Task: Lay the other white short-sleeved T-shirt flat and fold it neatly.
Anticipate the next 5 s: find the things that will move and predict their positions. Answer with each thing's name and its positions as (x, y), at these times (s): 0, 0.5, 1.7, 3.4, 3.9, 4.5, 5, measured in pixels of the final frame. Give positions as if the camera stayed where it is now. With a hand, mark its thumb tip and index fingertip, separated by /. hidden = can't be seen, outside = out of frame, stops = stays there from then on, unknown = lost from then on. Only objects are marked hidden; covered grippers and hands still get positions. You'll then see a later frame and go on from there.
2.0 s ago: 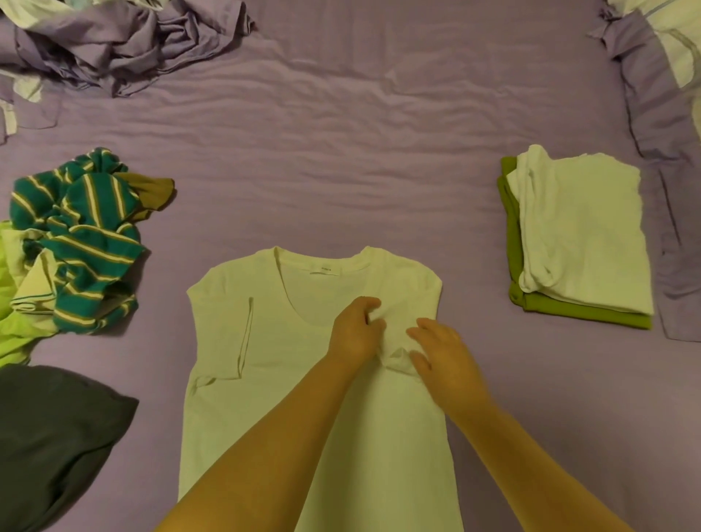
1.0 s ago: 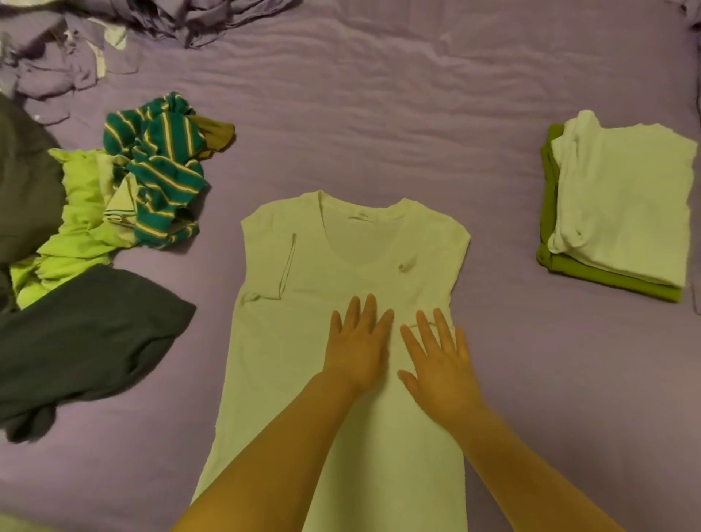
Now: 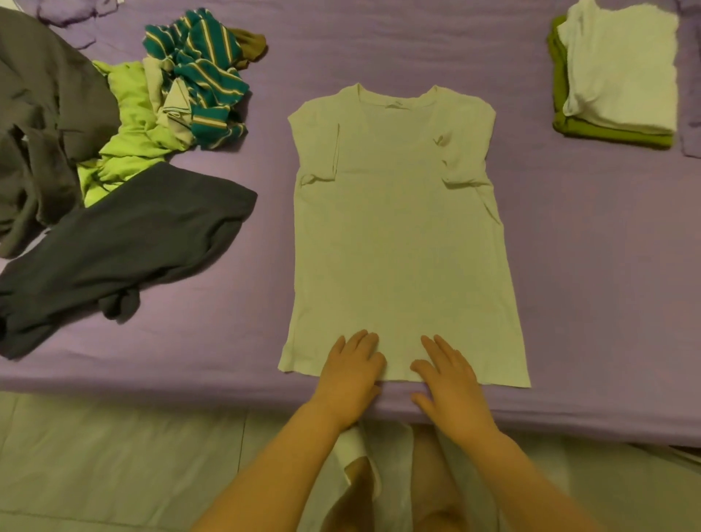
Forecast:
white short-sleeved T-shirt: (400, 233) (400, 231) (411, 111) (388, 118) (385, 89) (436, 73) (465, 123)
left hand: (371, 390)/(373, 365) (362, 356)/(366, 348) (346, 83)/(340, 97) (344, 134)/(326, 116) (316, 111)/(316, 120) (418, 42)/(443, 65) (438, 166)/(440, 135)
right hand: (418, 417)/(417, 381) (423, 366)/(424, 356) (440, 88)/(450, 91) (391, 150)/(403, 135) (326, 119)/(336, 106) (438, 108)/(426, 95) (489, 149)/(512, 134)

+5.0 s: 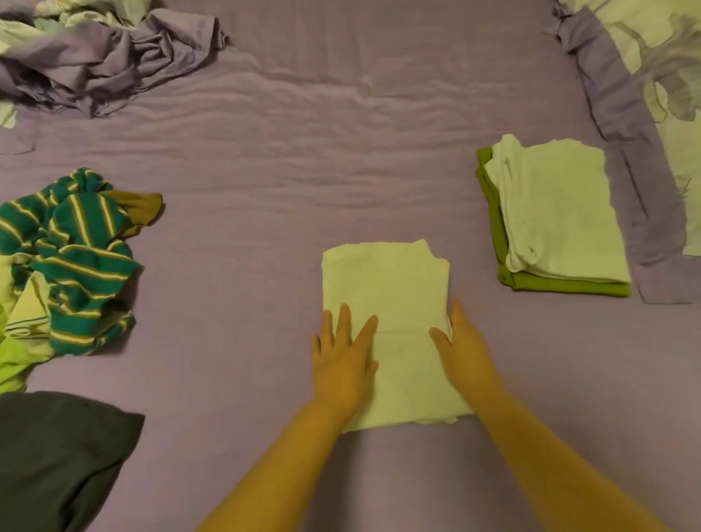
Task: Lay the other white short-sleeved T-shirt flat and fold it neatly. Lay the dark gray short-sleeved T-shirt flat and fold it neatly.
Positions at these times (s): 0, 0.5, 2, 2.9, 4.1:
white short-sleeved T-shirt: (392, 335) (390, 334) (581, 201) (551, 202) (551, 202)
left hand: (373, 352)/(371, 310) (353, 314)/(348, 325) (573, 202)/(525, 188) (527, 300)/(506, 262) unknown
right hand: (431, 325)/(455, 298) (404, 321)/(408, 324) (593, 219)/(604, 195) (581, 303)/(570, 274) outside

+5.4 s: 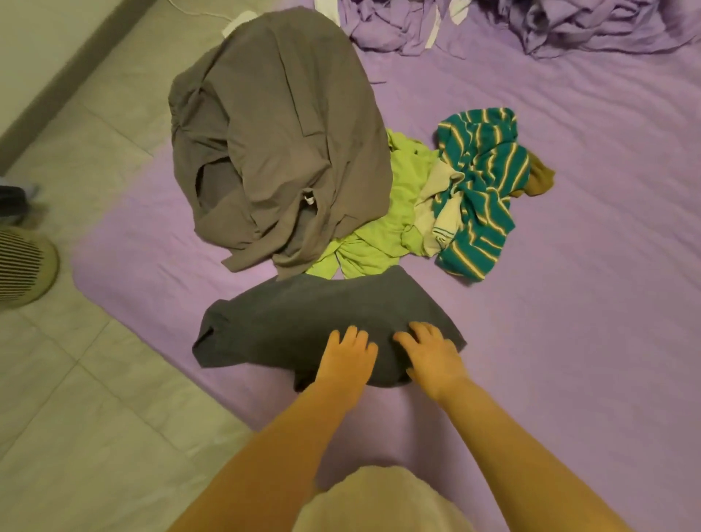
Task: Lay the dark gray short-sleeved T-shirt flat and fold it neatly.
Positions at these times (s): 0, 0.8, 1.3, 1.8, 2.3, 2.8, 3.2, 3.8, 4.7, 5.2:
dark gray short-sleeved T-shirt: (329, 324) (416, 299) (614, 228) (617, 332) outside outside (604, 405) outside outside outside
left hand: (354, 365)/(364, 336) (363, 279)/(358, 307) unknown
right hand: (408, 363)/(397, 327) (563, 285)/(554, 295) unknown

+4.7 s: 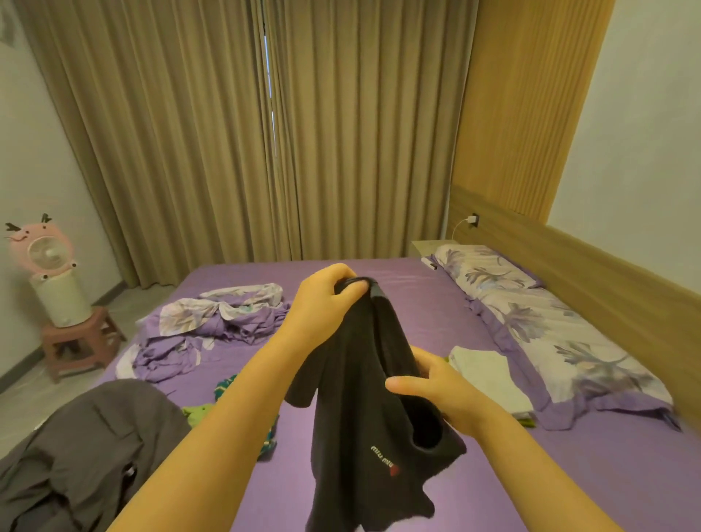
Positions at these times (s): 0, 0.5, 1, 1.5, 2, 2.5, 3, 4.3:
dark gray short-sleeved T-shirt: (367, 411) (409, 398) (419, 412) (387, 445) (365, 455) (361, 443) (370, 444) (369, 439)
left hand: (362, 278)/(358, 286) (337, 298)/(338, 301) (328, 320)/(325, 320) (330, 406)/(323, 421) (322, 412)/(318, 421) (320, 390)/(315, 389) (391, 396)/(391, 388) (334, 388)/(328, 387)
right hand: (382, 375)/(376, 351) (464, 336)/(461, 353) (463, 327)/(468, 341) (420, 395)/(424, 397) (402, 404)/(405, 412) (389, 383)/(398, 390) (409, 397)/(410, 389) (348, 415)/(350, 408)

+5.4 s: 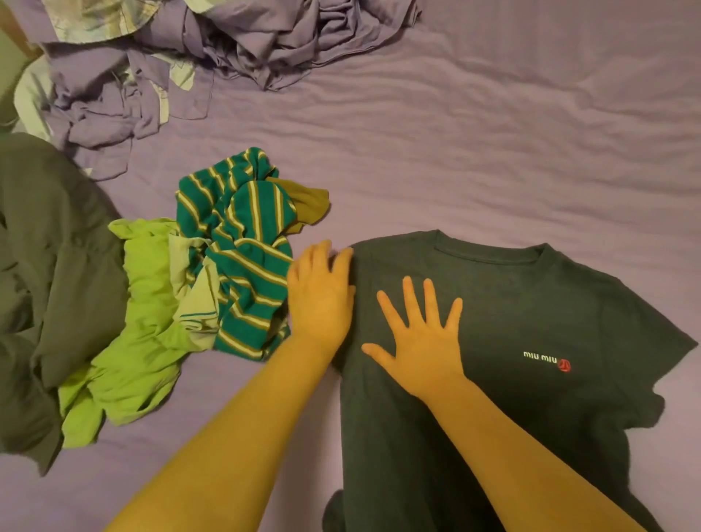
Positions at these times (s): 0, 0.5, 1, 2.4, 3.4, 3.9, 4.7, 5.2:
dark gray short-sleeved T-shirt: (487, 400) (492, 416) (496, 436) (477, 448) (487, 489) outside (494, 500) (500, 522)
left hand: (343, 294)/(339, 259) (387, 469)/(378, 415) outside outside outside outside outside outside
right hand: (367, 339)/(388, 296) (427, 458)/(440, 426) outside/(446, 525) outside/(611, 521) outside outside outside outside

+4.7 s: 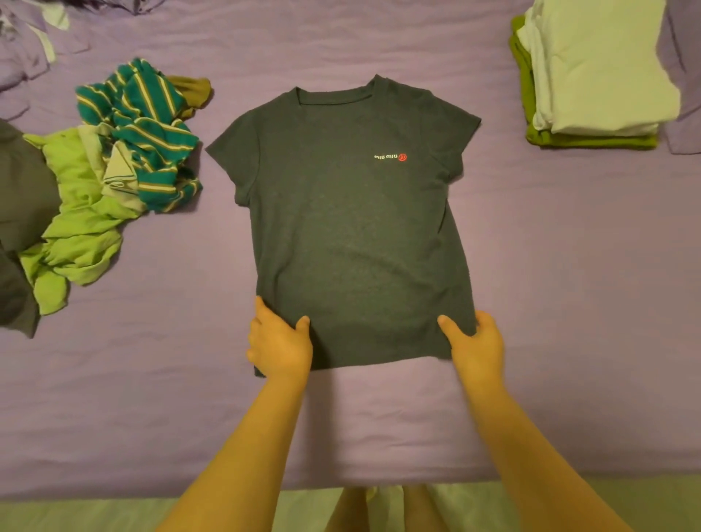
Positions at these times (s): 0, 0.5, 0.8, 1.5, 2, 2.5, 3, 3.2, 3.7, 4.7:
dark gray short-sleeved T-shirt: (353, 225) (351, 226) (342, 217) (349, 196) (352, 192) (346, 208) (344, 245) (344, 243) (346, 246) (356, 236)
left hand: (303, 316)/(259, 299) (291, 326)/(282, 313) (261, 270)/(236, 247) (376, 279)/(386, 264) (374, 265)/(374, 256) (347, 308)/(336, 301) (331, 353)/(303, 369) (315, 355)/(316, 358) (420, 265)/(429, 237) (437, 151)/(439, 157)
right hand: (444, 315)/(457, 309) (413, 351)/(422, 311) (348, 330)/(353, 299) (390, 306)/(405, 301) (411, 277)/(415, 281) (392, 316)/(410, 301) (402, 348)/(405, 347) (446, 348)/(447, 336) (482, 355)/(486, 365) (457, 244)/(464, 233)

